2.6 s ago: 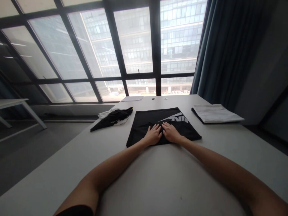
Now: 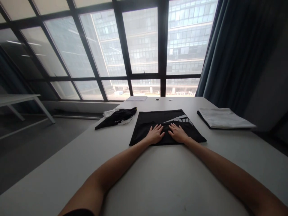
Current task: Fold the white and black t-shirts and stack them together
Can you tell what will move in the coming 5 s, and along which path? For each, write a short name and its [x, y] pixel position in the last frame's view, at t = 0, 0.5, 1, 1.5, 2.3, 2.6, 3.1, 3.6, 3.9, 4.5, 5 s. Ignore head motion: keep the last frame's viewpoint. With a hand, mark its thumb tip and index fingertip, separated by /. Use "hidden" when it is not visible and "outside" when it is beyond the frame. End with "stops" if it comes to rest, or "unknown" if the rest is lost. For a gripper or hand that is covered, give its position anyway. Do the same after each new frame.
black t-shirt with white logo: [165, 125] [165, 125] [165, 125] [165, 125] [165, 125] [165, 125] [167, 128] [166, 133] [166, 135] stops
right hand: [168, 131]/[168, 126] [172, 131]/[171, 125] [184, 126]/[182, 121] [177, 133]/[176, 127] [178, 134]/[175, 129] [177, 135]/[175, 128] [174, 137]/[176, 130] [181, 138]/[182, 132] [189, 130]/[187, 127] [189, 127]/[188, 129] [178, 133]/[176, 128]

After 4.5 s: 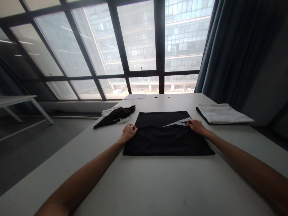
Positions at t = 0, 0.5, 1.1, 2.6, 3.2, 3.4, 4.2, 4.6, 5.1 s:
left hand: [137, 128]/[135, 130] [150, 136]/[150, 128] unknown
right hand: [188, 123]/[187, 125] [177, 129]/[175, 124] [188, 128]/[189, 124] [168, 146]/[164, 137] unknown

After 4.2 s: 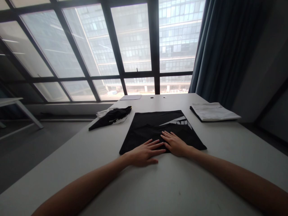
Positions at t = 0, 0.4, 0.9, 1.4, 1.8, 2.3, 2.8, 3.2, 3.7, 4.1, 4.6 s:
right hand: [164, 144]/[160, 136] [164, 144]/[160, 136] [164, 143]/[160, 135] [178, 134]/[177, 128] [186, 133]/[185, 128] [186, 133]/[185, 128] [186, 133]/[185, 128] [186, 133]/[186, 128] [187, 134]/[181, 127] [183, 141]/[177, 133] [198, 145]/[190, 136]

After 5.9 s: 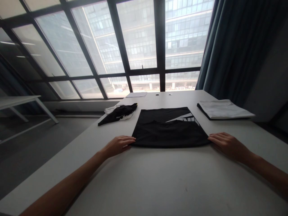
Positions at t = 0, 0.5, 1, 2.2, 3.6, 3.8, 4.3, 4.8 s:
left hand: [131, 145]/[137, 143] [127, 143]/[130, 142] [140, 115]/[139, 117] [160, 120]/[159, 115] [168, 122]/[166, 117] [155, 120]/[155, 116] [147, 116]/[146, 112] [154, 126]/[153, 121]
right hand: [215, 142]/[207, 141] [223, 138]/[219, 137] [200, 112]/[201, 112] [183, 116]/[181, 113] [180, 120]/[181, 116] [180, 120]/[181, 116] [187, 119]/[190, 115] [187, 119]/[189, 115]

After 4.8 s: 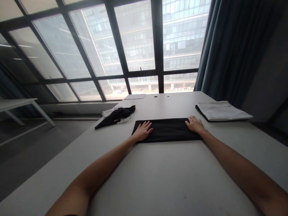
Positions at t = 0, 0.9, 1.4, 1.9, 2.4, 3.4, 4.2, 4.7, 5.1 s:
right hand: [186, 121]/[188, 117] [171, 129]/[168, 122] [182, 122]/[183, 118] [184, 121]/[185, 118] [178, 123]/[178, 119] [186, 121]/[187, 117] [194, 120]/[196, 120] stops

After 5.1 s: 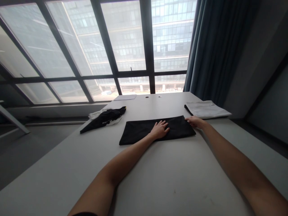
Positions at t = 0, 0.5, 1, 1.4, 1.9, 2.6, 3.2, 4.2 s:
black t-shirt with white logo: [157, 130] [156, 130] [156, 130] [156, 130] [155, 130] [149, 128] [141, 131] [140, 131]
left hand: [170, 128]/[168, 123] [169, 128]/[169, 124] [169, 128]/[169, 124] [170, 119]/[171, 116] [167, 123]/[168, 119] [153, 111]/[154, 107] [130, 127]/[132, 122] [130, 128]/[130, 124]
right hand: [185, 120]/[185, 121] [182, 117]/[182, 122] [183, 122]/[181, 120] [175, 118]/[173, 114] [169, 122]/[165, 118] [159, 128]/[161, 115] [159, 138]/[153, 128] [158, 139]/[152, 130]

